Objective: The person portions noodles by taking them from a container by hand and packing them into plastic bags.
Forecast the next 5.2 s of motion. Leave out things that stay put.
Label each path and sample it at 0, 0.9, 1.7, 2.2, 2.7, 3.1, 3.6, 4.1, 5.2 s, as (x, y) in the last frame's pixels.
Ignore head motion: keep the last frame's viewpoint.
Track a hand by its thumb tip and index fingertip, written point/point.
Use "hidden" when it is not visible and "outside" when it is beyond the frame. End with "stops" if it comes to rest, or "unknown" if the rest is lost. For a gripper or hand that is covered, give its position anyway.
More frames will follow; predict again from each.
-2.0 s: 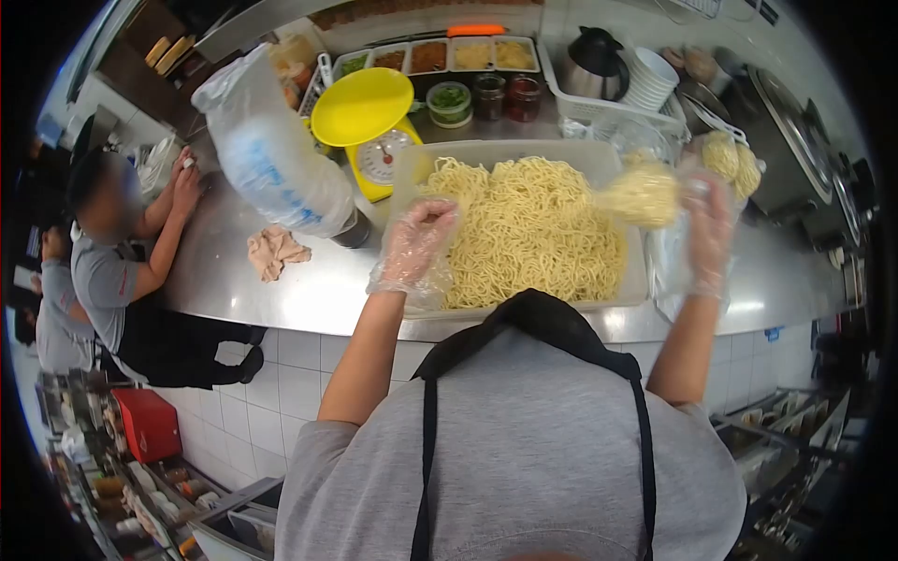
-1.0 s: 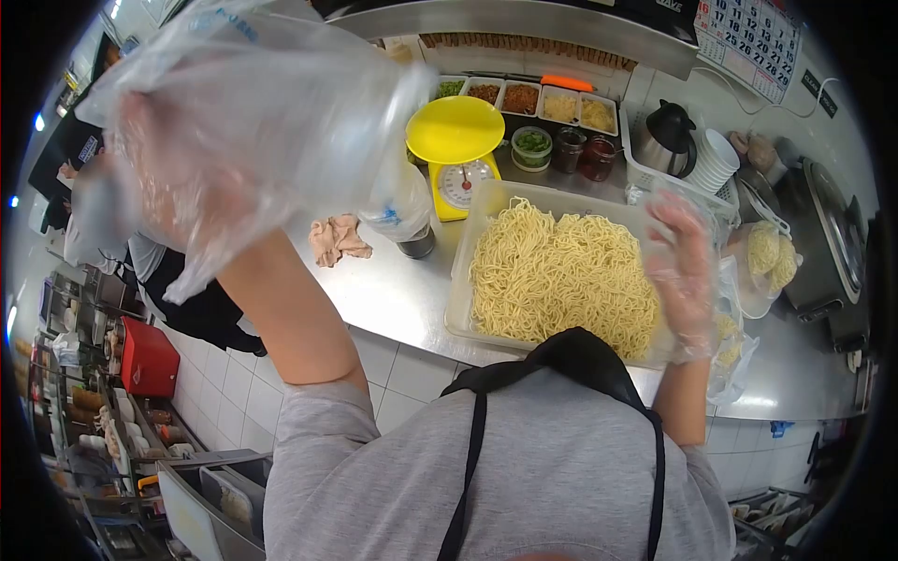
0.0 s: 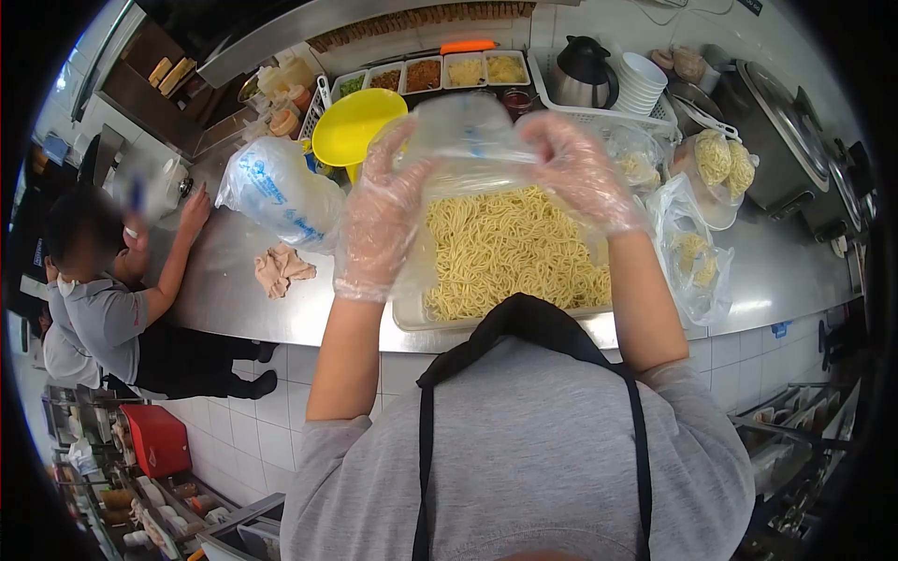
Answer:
clear plastic bag: (463, 143) (434, 163) (432, 167) (433, 166) (433, 167) (435, 166) (488, 160) (435, 158) (480, 175)
handful of yellow noodles: hidden hidden hidden (553, 215) (556, 203) (526, 235) (592, 139) (554, 222) (511, 225)
left hand: (411, 184)/(438, 158) (415, 204)/(392, 172) (410, 207)/(388, 177) (410, 204)/(388, 176) (411, 205)/(389, 175) (419, 205)/(391, 176) (489, 255)/(459, 185) (408, 175)/(395, 143) (478, 222)/(482, 209)
right hand: (527, 155)/(529, 132) (549, 231)/(538, 194) (572, 261)/(534, 234) (590, 235)/(573, 194) (594, 217)/(566, 170) (549, 269)/(520, 226) (616, 160)/(606, 110) (566, 242)/(550, 194) (499, 221)/(495, 202)

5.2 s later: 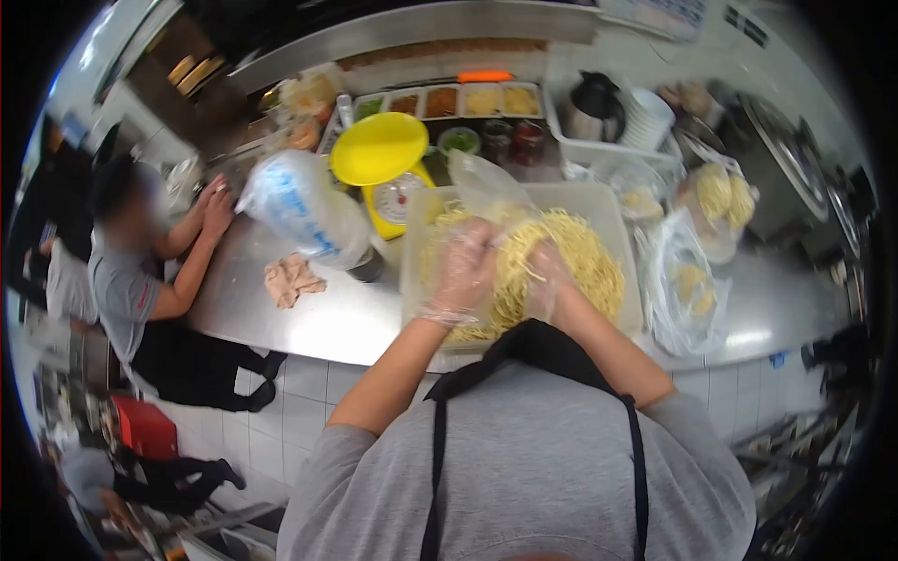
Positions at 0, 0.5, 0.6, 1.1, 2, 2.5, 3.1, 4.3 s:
clear plastic bag: (494, 203) (498, 207) (499, 208) (495, 213) (494, 248) (445, 233) (457, 196) (465, 308)
handful of yellow noodles: (519, 252) (528, 235) (537, 240) (527, 228) (502, 258) (508, 231) (503, 213) (468, 323)
left hand: (489, 248)/(493, 236) (494, 248)/(497, 239) (499, 248)/(502, 238) (543, 278)/(546, 262) (480, 241)/(489, 219) (478, 237)/(473, 171) (468, 216)/(489, 178) (498, 271)/(483, 201)
right hand: (508, 248)/(505, 230) (524, 230)/(522, 224) (527, 230)/(524, 228) (527, 234)/(518, 230) (532, 285)/(517, 239) (543, 254)/(525, 207) (541, 258)/(527, 193) (493, 243)/(488, 226)

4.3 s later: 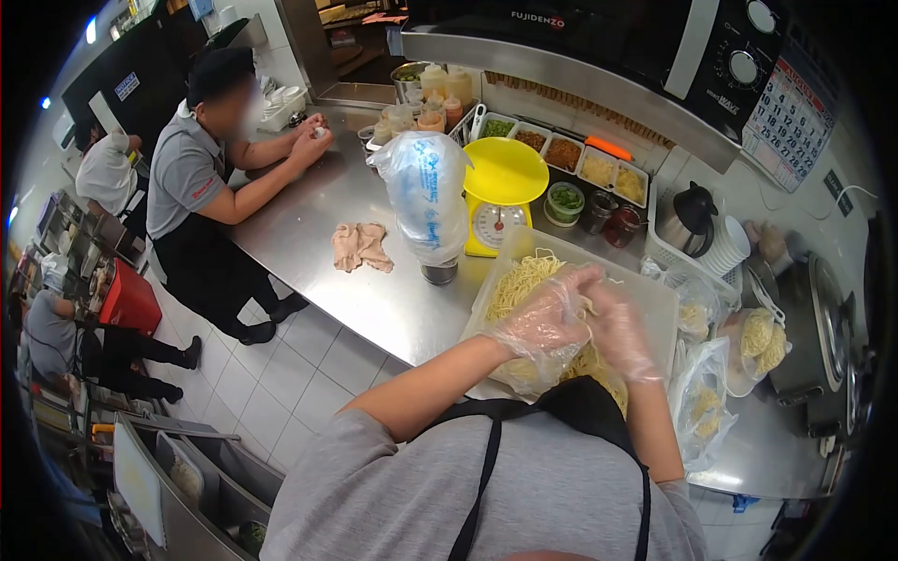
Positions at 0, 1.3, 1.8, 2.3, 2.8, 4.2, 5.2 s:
clear plastic bag: (540, 351) (562, 305) (566, 307) (573, 304) (573, 315) (558, 300) (555, 300)
handful of yellow noodles: (537, 365) (583, 299) (572, 299) (583, 292) (587, 321) (564, 297) (563, 296)
left hand: (582, 332)/(594, 268) (577, 308)/(582, 281) (554, 276)/(562, 254) (567, 269)/(579, 235) (590, 310)/(599, 276) (556, 310)/(563, 284) (554, 315)/(562, 286)
right hand: (586, 306)/(589, 290) (633, 285)/(635, 216) (728, 164)/(744, 131) (590, 315)/(607, 265) (636, 250)/(629, 248) (595, 319)/(596, 304) (596, 320)/(597, 306)

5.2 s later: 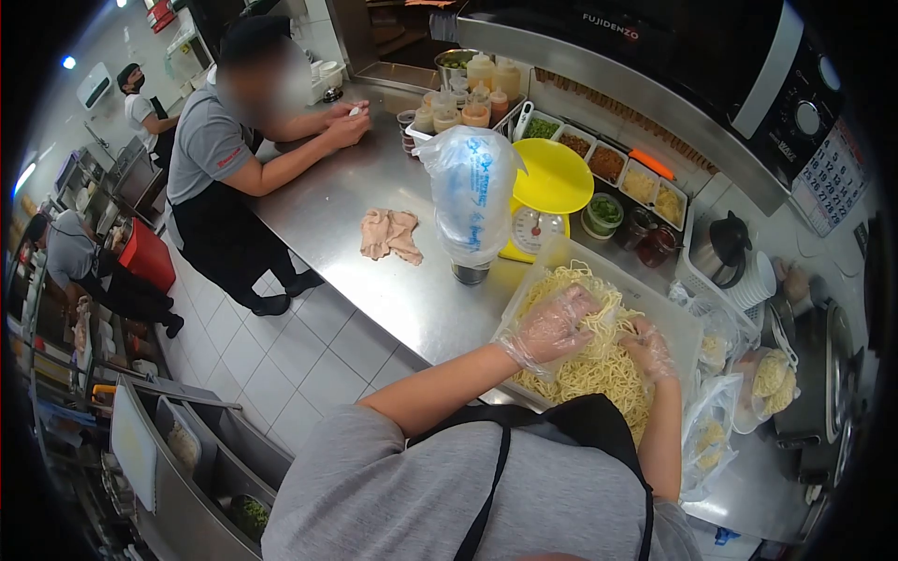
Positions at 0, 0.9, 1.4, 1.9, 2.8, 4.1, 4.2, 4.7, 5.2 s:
clear plastic bag: (589, 320) (592, 318) (591, 320) (591, 323) (590, 329) (623, 239) (611, 206) (577, 159) (571, 165)
handful of yellow noodles: (598, 317) (597, 318) (598, 317) (598, 320) (592, 327) (621, 254) (610, 219) (582, 168) (577, 171)
left hand: (586, 335)/(598, 307) (582, 327)/(589, 301) (581, 326)/(590, 302) (582, 325)/(588, 301) (562, 344)/(573, 288) (622, 183)/(622, 167) (604, 133)/(601, 126) (569, 97)/(568, 92) (554, 109)/(553, 102)
right hand: (622, 342)/(624, 327) (619, 343)/(622, 330) (621, 342)/(623, 326) (618, 346)/(620, 328) (625, 339)/(637, 308) (832, 371)/(838, 375) (823, 388)/(828, 392) (827, 408)/(834, 405) (806, 339)/(814, 320)

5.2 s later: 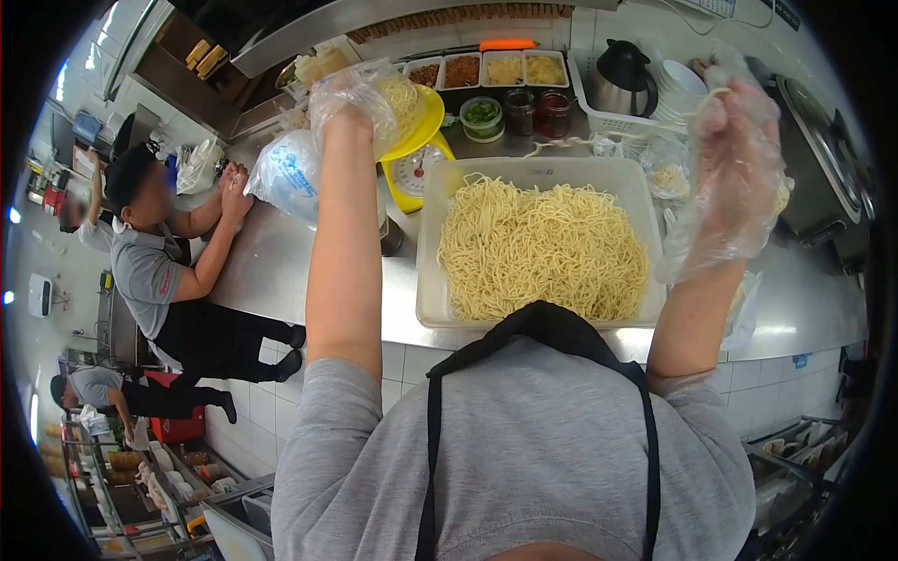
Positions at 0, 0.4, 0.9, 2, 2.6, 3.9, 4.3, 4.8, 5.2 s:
clear plastic bag: (389, 101) (390, 98) (380, 127) (381, 103) (387, 105) (399, 105) (394, 102) (396, 107) (391, 123)
handful of yellow noodles: (397, 102) (398, 100) (385, 132) (395, 105) (399, 108) (410, 109) stops
left hand: (336, 71)/(337, 65) (357, 70)/(329, 66) (358, 81)/(338, 72) (333, 74)/(352, 71) (365, 89)/(335, 77) (375, 75)/(369, 65) (375, 86)/(350, 66) (378, 97)/(355, 73) (380, 103)/(364, 74)
right hand: (731, 102)/(731, 76) (559, 167)/(552, 150) (373, 101)/(372, 94) unknown

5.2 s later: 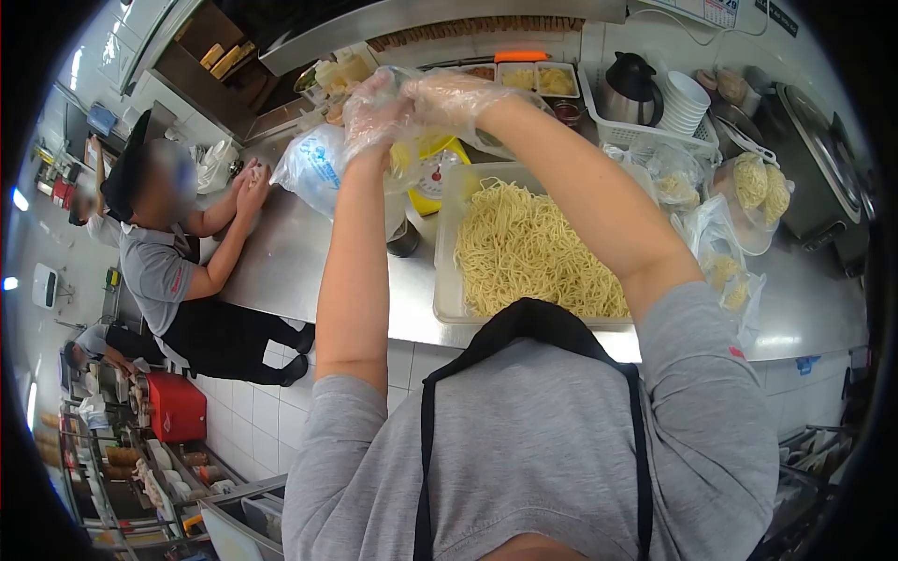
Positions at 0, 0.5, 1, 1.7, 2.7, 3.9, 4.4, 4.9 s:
clear plastic bag: (415, 123) (423, 110) (423, 111) (501, 208) (484, 225) (540, 245) (538, 251) (548, 259)
handful of yellow noodles: (429, 115) (430, 115) (430, 116) (504, 222) (474, 227) hidden hidden (528, 294)
left hand: (406, 104)/(391, 77) (409, 105)/(398, 74) (410, 106)/(397, 79) (448, 161)/(473, 118) (478, 265)/(477, 166) (516, 237)/(517, 183) (552, 275)/(568, 227) (551, 256)/(567, 239)
right hand: (420, 125)/(415, 109) outside (678, 108)/(647, 58) (545, 203)/(522, 175) (524, 228)/(507, 212) (539, 254)/(525, 228) (506, 250)/(500, 225) (630, 170)/(580, 175)

